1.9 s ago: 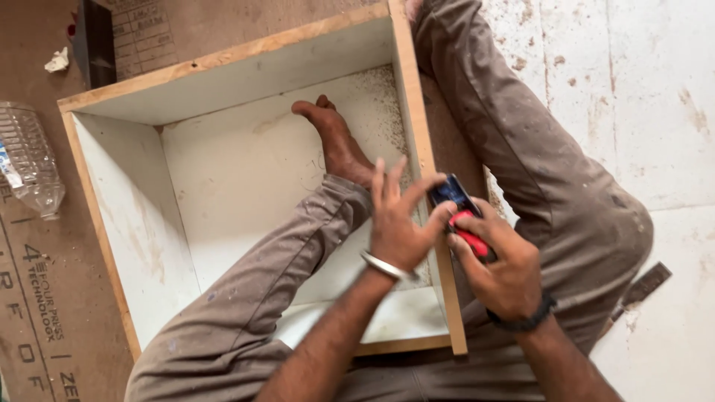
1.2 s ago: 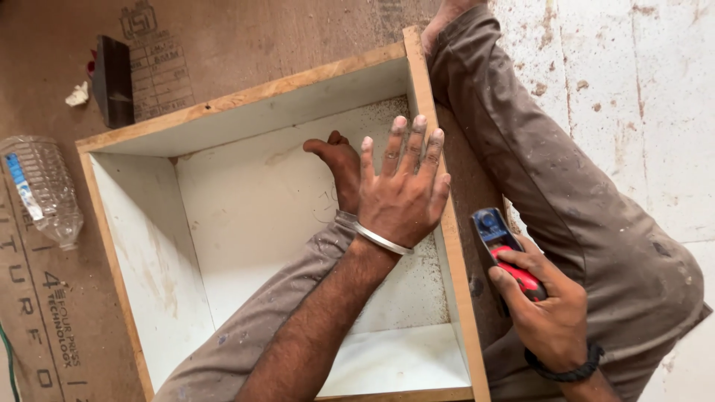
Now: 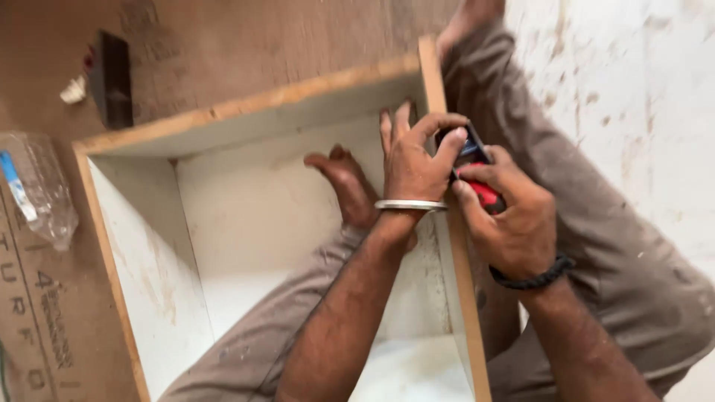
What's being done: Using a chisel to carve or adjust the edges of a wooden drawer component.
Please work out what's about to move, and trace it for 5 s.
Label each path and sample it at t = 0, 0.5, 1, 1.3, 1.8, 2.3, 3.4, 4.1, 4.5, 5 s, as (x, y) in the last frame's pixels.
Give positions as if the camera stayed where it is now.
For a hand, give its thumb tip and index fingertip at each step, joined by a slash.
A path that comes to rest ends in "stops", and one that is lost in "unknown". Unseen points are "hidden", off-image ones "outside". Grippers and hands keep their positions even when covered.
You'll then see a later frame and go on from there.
small blue and red hand plane: (474, 170) (473, 162) (470, 120) (463, 117) (454, 73) (481, 99) (590, 140) hidden hidden hidden
left hand: (462, 140)/(459, 125) (464, 137)/(433, 87) (463, 89)/(411, 21) (454, 78)/(408, 16) (446, 38)/outside (394, 29)/outside (417, 42)/(411, 36) (432, 40)/(429, 32) unknown
right hand: (461, 193)/(467, 173) (461, 184)/(466, 167) (454, 135)/(458, 122) (448, 123)/(453, 113) (434, 77)/(439, 68) (469, 109)/(472, 100) (581, 141)/(582, 132) (622, 305)/(623, 307) (595, 329)/(599, 325) (651, 355)/(680, 362)

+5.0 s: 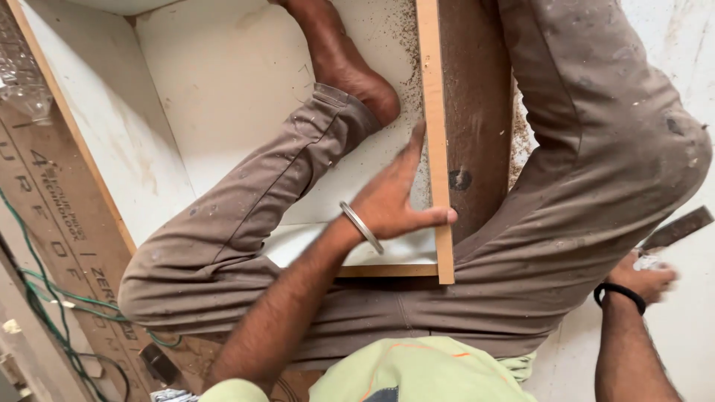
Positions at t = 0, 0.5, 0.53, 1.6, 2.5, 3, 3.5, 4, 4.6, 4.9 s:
wide chisel with wooden handle: (654, 242) (654, 242) (654, 242) hidden (452, 263) (447, 273) (462, 273) (462, 311) (477, 312) (469, 301)
left hand: (455, 210)/(409, 111) (440, 59)/(378, 8) (426, 46)/(377, 9) (388, 319)/(381, 294) (469, 275)/(462, 262) (500, 237)/(482, 242) (503, 240)/(498, 225) (424, 246)/(438, 244) (428, 243)/(424, 261) (426, 223)/(420, 252)

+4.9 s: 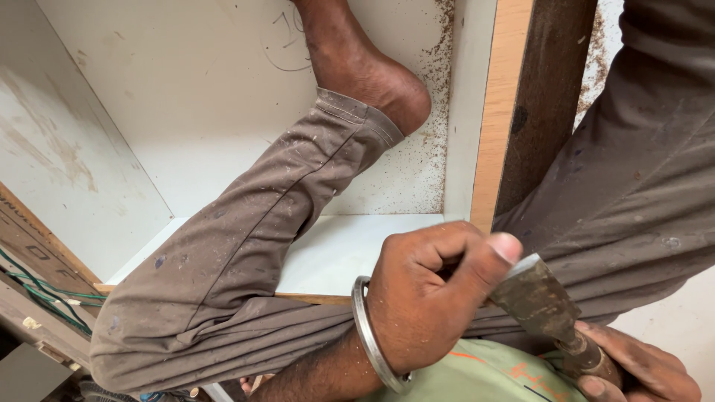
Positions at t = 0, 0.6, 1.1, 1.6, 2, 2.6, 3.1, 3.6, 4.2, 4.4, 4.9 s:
wide chisel with wooden handle: (564, 335) (562, 324) (547, 308) (531, 267) (525, 279) (524, 291) (529, 266) (533, 270) (537, 275) (527, 267) (532, 279)
left hand: (510, 251)/(496, 288) (497, 266)/(500, 275) (484, 220)/(487, 238) (578, 309)/(557, 293) (656, 277)/(597, 261) (628, 276)/(587, 270) (633, 246)/(604, 243) (633, 242)/(610, 239) (636, 242)/(610, 238) (631, 241)/(605, 242) (640, 248)/(604, 250)
right hand: (586, 373)/(589, 324) (582, 365)/(587, 319) (563, 357)/(576, 311) (552, 341)/(562, 308) (533, 345)/(548, 295) (537, 343)/(543, 310) (538, 335)/(551, 294) (544, 330)/(557, 296) (548, 336)/(560, 297) (543, 338)/(554, 302) (546, 341)/(557, 305)

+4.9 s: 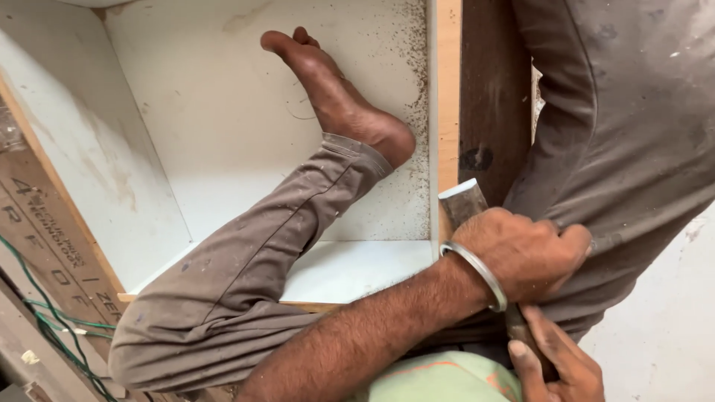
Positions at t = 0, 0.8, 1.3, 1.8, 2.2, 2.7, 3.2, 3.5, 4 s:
wide chisel with wooden handle: (500, 279) (497, 253) (497, 260) (501, 264) (504, 259) (506, 267) (503, 244) stops
left hand: (572, 243)/(548, 246) (576, 223)/(552, 225) (581, 224)/(555, 224) (592, 239)/(558, 230) (593, 237)/(556, 229) (593, 233)/(559, 224) (590, 215)/(558, 209) (593, 208)/(562, 198) (594, 204)/(560, 199)
right hand: (519, 340)/(528, 308) (513, 325)/(525, 291) (513, 325)/(524, 288) (518, 326)/(527, 288) (519, 324)/(529, 288) (518, 322)/(529, 285) (517, 310)/(529, 272) stops

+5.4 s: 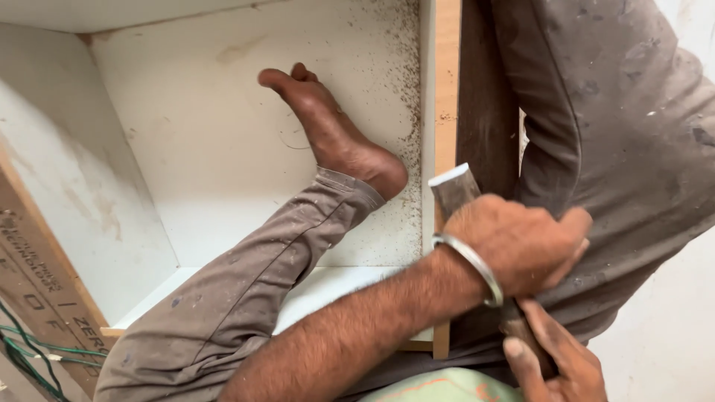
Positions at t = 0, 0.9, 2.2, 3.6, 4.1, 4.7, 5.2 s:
wide chisel with wooden handle: (495, 274) (498, 265) (497, 247) (500, 252) (494, 239) (497, 225) (501, 232)
left hand: (576, 243)/(546, 237) (588, 247)/(551, 236) (590, 221)/(556, 210) (589, 221)/(548, 211) (586, 215)/(549, 202) (591, 199)/(553, 184) (588, 200)/(548, 188)
right hand: (515, 338)/(525, 299) (516, 341)/(527, 304) (518, 322)/(527, 284) (515, 316)/(524, 280) (510, 311)/(520, 272) (512, 302)/(523, 262) (515, 294)/(524, 256)

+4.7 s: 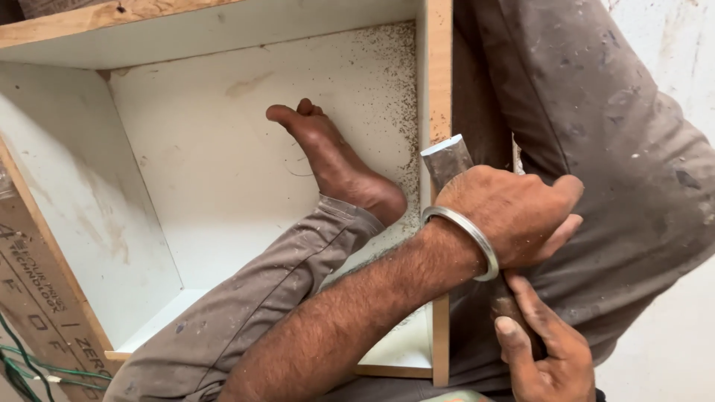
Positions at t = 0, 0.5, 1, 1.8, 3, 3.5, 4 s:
wide chisel with wooden handle: (489, 251) (493, 259) (492, 246) (495, 239) (492, 221) (489, 188) (495, 182)
left hand: (575, 231)/(539, 215) (572, 231)/(535, 219) (576, 224)/(539, 212) (574, 204)/(537, 194) (574, 182)/(536, 171) (576, 158)/(535, 150) (578, 142)/(539, 136)
right hand: (506, 327)/(516, 286) (509, 318)/(517, 281) (510, 317)/(517, 276) (512, 302)/(520, 265) (504, 287)/(515, 243) (504, 270)/(514, 227) (508, 258)/(516, 215)

